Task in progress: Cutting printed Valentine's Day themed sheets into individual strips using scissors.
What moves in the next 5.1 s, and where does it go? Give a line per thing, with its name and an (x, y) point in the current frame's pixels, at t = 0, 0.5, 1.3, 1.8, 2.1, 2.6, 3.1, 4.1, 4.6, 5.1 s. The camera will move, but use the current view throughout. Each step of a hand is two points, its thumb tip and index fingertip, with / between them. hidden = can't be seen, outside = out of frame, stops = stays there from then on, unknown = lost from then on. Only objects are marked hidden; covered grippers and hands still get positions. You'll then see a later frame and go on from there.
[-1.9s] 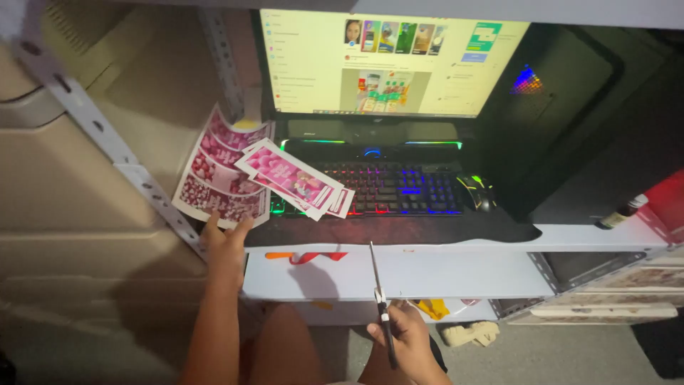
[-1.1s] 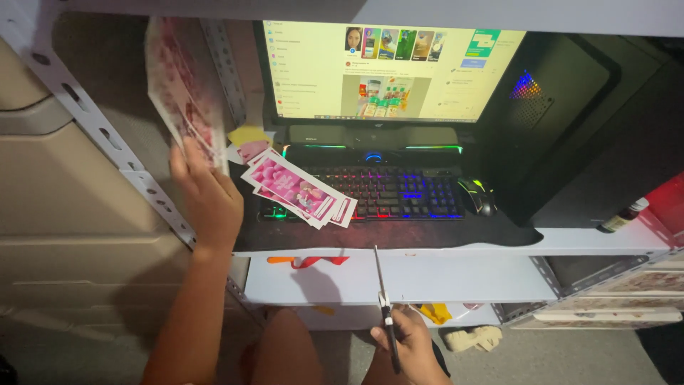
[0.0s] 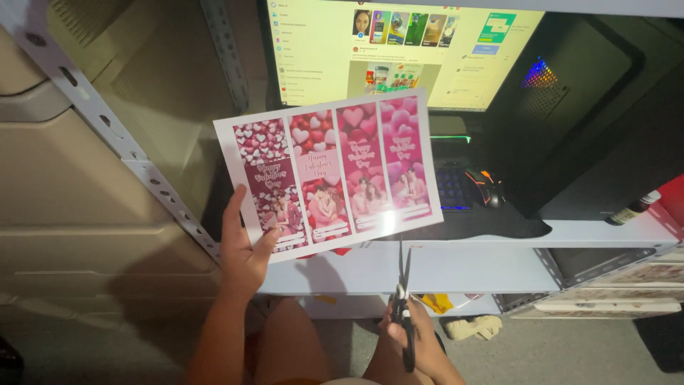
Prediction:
black-handled scissors: (402, 296) (405, 291) (405, 290) (407, 289) (411, 290) (413, 292) (418, 303) (410, 298) (398, 294) (400, 294)
pink Valentine's printed sheet: (329, 174) (345, 184) (348, 187) (355, 197) (362, 202) (362, 204) (366, 212) (349, 210) (324, 192) (329, 194)
left hand: (273, 228)/(244, 189) (269, 232)/(239, 188) (269, 241)/(233, 194) (271, 247)/(238, 198) (271, 251)/(243, 201) (277, 262)/(249, 210) (278, 265)/(262, 214) (266, 260)/(252, 204) (250, 244)/(223, 191) (246, 250)/(220, 194)
right hand: (388, 320)/(386, 318) (400, 323)/(391, 325) (403, 324)/(391, 333) (403, 323)/(391, 330) (404, 320)/(391, 322) (391, 314)/(395, 322) (397, 311)/(391, 310) (404, 315)/(384, 306) (415, 345)/(376, 317) (410, 326)/(384, 325)

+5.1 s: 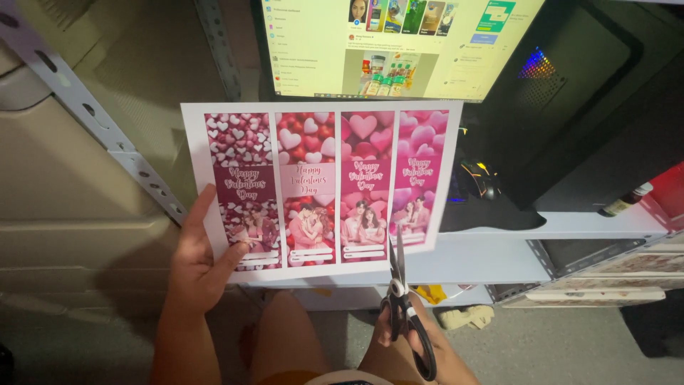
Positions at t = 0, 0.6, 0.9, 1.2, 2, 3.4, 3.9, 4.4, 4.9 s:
black-handled scissors: (398, 289) (417, 299) (413, 309) (412, 307) (417, 298) (405, 306) (407, 306) (401, 304) (393, 289)
pink Valentine's printed sheet: (326, 188) (350, 216) (349, 215) (350, 212) (361, 226) (365, 263) (352, 283) (348, 292) (274, 217)
magenta Valentine's strip: hidden hidden hidden hidden hidden hidden hidden (426, 264) (299, 155)
left hand: (241, 246)/(213, 189) (258, 271)/(236, 209) (259, 267)/(239, 207) (261, 265)/(244, 207) (265, 274)/(250, 216) (374, 236)/(409, 223) (385, 247)/(421, 234) (378, 260)/(418, 243) (252, 167)/(260, 140)
right hand: (409, 321)/(381, 320) (407, 314)/(382, 319) (400, 310)/(382, 310) (401, 309)/(382, 309) (401, 308)/(387, 282) (399, 318)/(384, 304) (397, 322)/(380, 291) (395, 316)/(379, 297) (392, 316)/(389, 319)

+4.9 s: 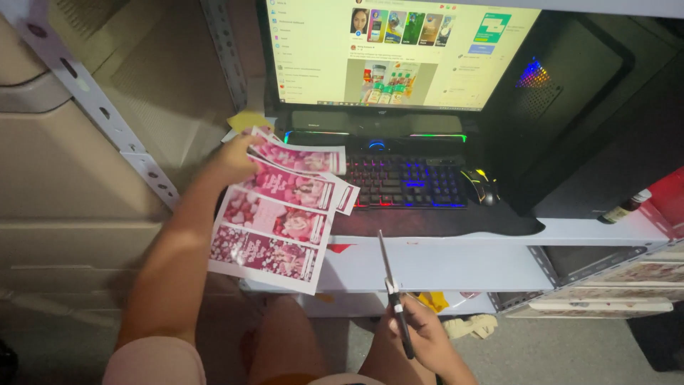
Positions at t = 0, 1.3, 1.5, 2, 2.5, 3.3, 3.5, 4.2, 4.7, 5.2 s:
black-handled scissors: (391, 291) (456, 252) (459, 250) (519, 262) (514, 269) (382, 295) (386, 283) (387, 281) (386, 281) (390, 287)
pink Valentine's printed sheet: (276, 219) (316, 242) (327, 248) (386, 239) (375, 211) (344, 162) (353, 169) (357, 178) (354, 176) (370, 195)
magenta Valentine's strip: (301, 158) (255, 181) stops
left hand: (256, 170)/(264, 144) (338, 218)/(373, 190) (338, 217)/(371, 189) (302, 241)/(317, 198) (337, 247)/(300, 200) (301, 209)/(286, 173) (306, 221)/(291, 184) (308, 227)/(294, 188) (307, 227)/(292, 189) (315, 243)/(304, 203)
right hand: (390, 317)/(388, 321) (407, 263)/(424, 251) (411, 262)/(430, 249) (449, 257)/(462, 253) (443, 265)/(447, 266) (372, 325)/(364, 320) (380, 320)/(369, 313) (380, 319)/(374, 308) (384, 313)/(376, 318) (385, 309)/(375, 310)

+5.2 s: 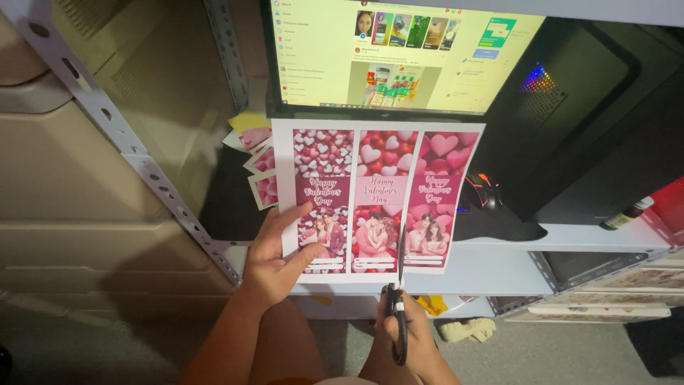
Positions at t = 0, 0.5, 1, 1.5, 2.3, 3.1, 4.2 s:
black-handled scissors: (394, 294) (402, 305) (400, 307) (404, 305) (407, 304) (393, 285) (389, 286)
pink Valentine's printed sheet: (375, 201) (380, 218) (376, 221) (382, 233) (380, 242) (369, 268) (350, 279)
left hand: (319, 249)/(308, 208) (323, 264)/(314, 225) (321, 269)/(312, 229) (321, 277)/(315, 238) (325, 282)/(323, 245) (373, 232)/(399, 181) (371, 232)/(400, 228)
right hand: (390, 316)/(379, 316) (379, 311)/(377, 304) (380, 305)/(376, 287) (385, 308)/(374, 282) (384, 295)/(378, 277) (383, 305)/(375, 300) (374, 302)/(364, 282)

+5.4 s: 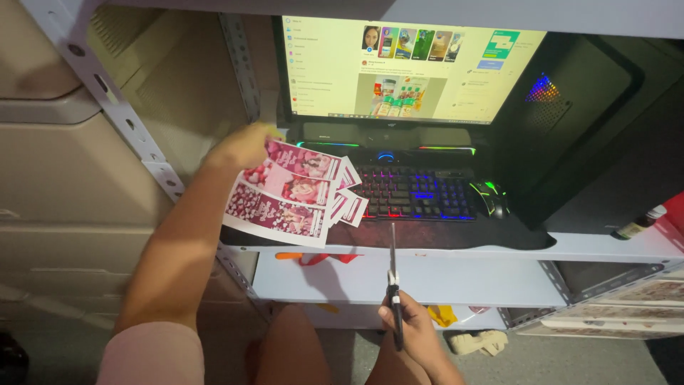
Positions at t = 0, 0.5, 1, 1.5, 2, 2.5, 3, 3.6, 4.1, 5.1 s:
black-handled scissors: (393, 284) (453, 260) (478, 263) (426, 291) (385, 296) (384, 294) (383, 292) (389, 297) (390, 308) (401, 309)
pink Valentine's printed sheet: (278, 201) (352, 245) (391, 229) (378, 192) (383, 190) (379, 187) (377, 187) (392, 203) (393, 214) (391, 241)
dark pink Valentine's strip: (302, 161) (288, 173) stops
left hand: (264, 152)/(285, 146) (371, 199)/(401, 185) (351, 235)/(325, 159) (337, 229)/(332, 201) (352, 248)/(342, 210) (352, 248)/(338, 211) (350, 249)/(337, 212) (357, 263)/(348, 224) (353, 245)/(348, 207) (358, 271)/(360, 234)
right hand: (380, 309)/(385, 314) (405, 274)/(418, 263) (423, 270)/(434, 271) (403, 312)/(398, 311) (377, 328)/(381, 328) (375, 326)/(373, 330) (379, 323)/(376, 332) (381, 319)/(375, 327) (369, 320)/(378, 328) (378, 315)/(370, 296)

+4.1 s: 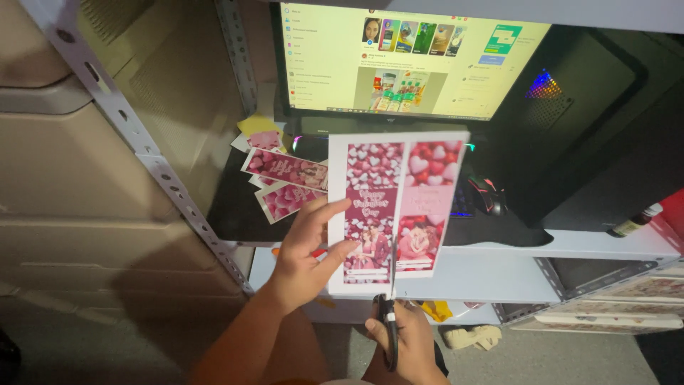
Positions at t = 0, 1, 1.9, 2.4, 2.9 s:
black-handled scissors: (388, 305) (399, 306) (396, 293) (387, 301) (388, 303)
pink Valentine's printed sheet: (392, 211) (390, 239) (384, 250) (373, 280) (369, 292)
left hand: (352, 242)/(346, 204) (356, 268)/(358, 231) (349, 262)/(345, 218) (367, 240)/(401, 232) (368, 254)/(401, 246)
right hand: (367, 317)/(376, 324) (376, 312)/(368, 293) (372, 305)/(364, 289) (361, 325)/(369, 294) (364, 322)/(369, 292)

